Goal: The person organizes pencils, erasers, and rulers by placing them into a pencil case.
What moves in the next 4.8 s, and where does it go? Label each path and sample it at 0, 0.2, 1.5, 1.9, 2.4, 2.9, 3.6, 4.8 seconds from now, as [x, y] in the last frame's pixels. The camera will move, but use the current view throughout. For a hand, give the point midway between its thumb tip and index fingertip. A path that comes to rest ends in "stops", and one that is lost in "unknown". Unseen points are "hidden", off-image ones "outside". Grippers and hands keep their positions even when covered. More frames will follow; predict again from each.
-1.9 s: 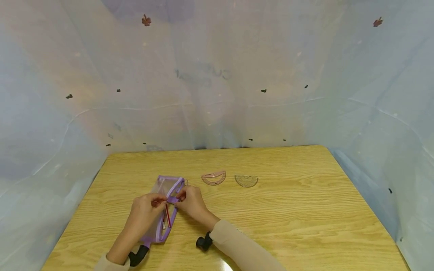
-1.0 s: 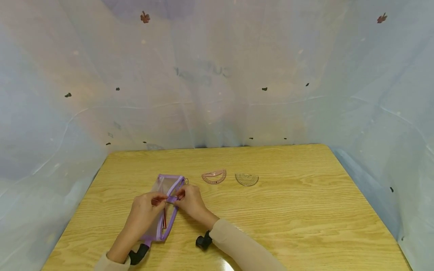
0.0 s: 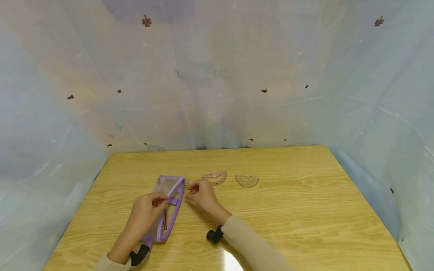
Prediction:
right hand: [183, 194] [187, 191] [209, 179] [211, 178] stops

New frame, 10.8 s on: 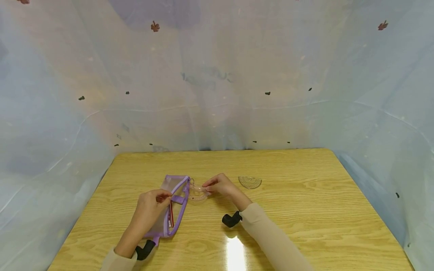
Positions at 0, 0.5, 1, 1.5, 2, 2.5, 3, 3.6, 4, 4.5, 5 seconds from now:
pink transparent protractor: [196, 194] [193, 192] [189, 191] [187, 191] [185, 190] [183, 191] [182, 191] [180, 192] [179, 192] [178, 194] [176, 195]
right hand: [201, 189] [198, 188] [194, 187] [192, 187] [190, 187] [188, 189] [187, 189] [186, 189] [184, 190] [181, 191] [179, 193]

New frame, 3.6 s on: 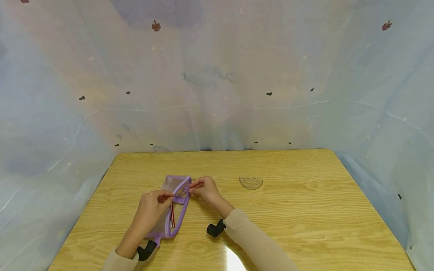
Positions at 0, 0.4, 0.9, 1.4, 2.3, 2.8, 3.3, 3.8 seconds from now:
right hand: [186, 189] [185, 190] [182, 192] [179, 193] [175, 197] [174, 197] [178, 196] [184, 194]

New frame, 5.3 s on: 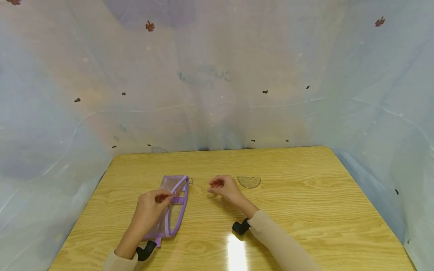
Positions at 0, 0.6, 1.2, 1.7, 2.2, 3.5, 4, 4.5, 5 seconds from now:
right hand: [206, 188] [216, 185] [227, 181] [234, 180] [240, 180] [250, 180] [249, 182] stops

